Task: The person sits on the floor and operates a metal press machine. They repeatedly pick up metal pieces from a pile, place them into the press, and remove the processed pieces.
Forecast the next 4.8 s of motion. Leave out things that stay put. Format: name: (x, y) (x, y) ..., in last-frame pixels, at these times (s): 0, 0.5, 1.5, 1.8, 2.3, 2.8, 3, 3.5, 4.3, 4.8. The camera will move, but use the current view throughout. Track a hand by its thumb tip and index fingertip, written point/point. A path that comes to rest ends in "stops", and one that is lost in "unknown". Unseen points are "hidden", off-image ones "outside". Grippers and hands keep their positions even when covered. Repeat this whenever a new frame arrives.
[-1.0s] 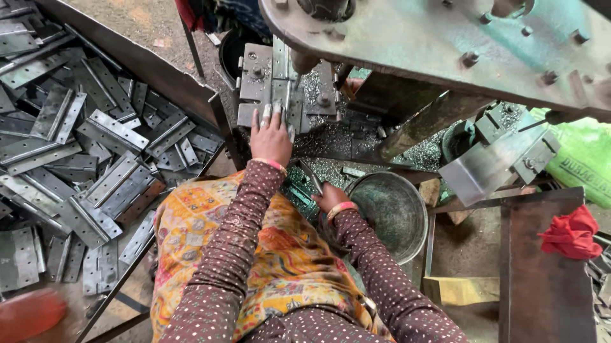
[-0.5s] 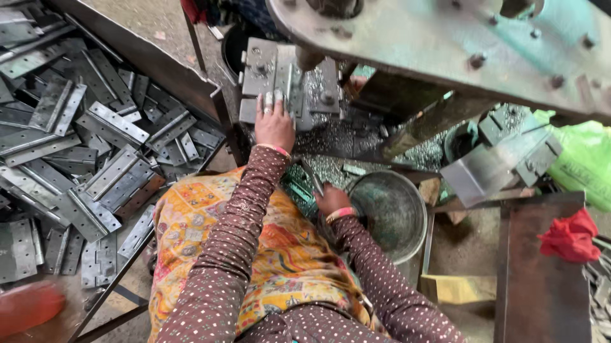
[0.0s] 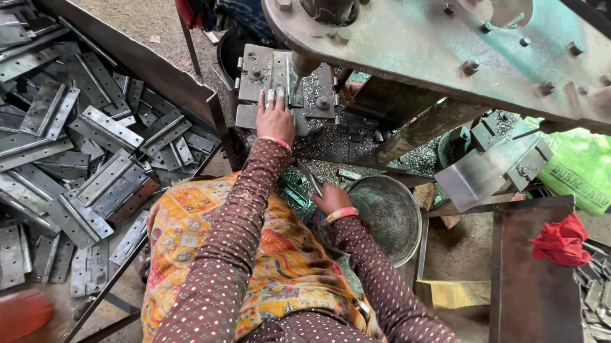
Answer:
steel butt hinge: (284, 81) (283, 85) (276, 73) (285, 111) (285, 103) (282, 114) (286, 114) (284, 107) (283, 94) (285, 82)
left hand: (293, 113)/(284, 110) (291, 118)/(282, 111) (282, 103)/(275, 108) (292, 148)/(285, 142) (298, 114)/(291, 117) (293, 137)/(270, 115) (298, 135)/(283, 127) (286, 128)/(277, 120) (288, 121)/(276, 110) (291, 116)/(283, 114)
right hand: (310, 194)/(323, 190) (312, 190)/(323, 185) (305, 196)/(319, 196) (327, 156)/(339, 155) (330, 161)/(342, 158) (326, 162)/(337, 160) (325, 164)/(336, 162) (304, 201)/(319, 188) (311, 197)/(326, 189) (308, 200)/(320, 194)

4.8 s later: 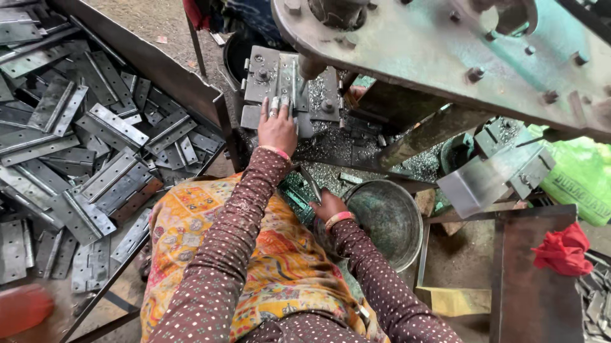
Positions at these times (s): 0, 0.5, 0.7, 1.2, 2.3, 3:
steel butt hinge: (290, 84) (289, 69) stops
steel butt hinge: (170, 131) (170, 131) (170, 131) (174, 129) (272, 111) (290, 117)
left hand: (295, 118)/(287, 116) (293, 111)/(291, 113) (267, 111)/(263, 104) (187, 139)/(176, 126) (290, 127)/(267, 109) (293, 129)/(287, 120)

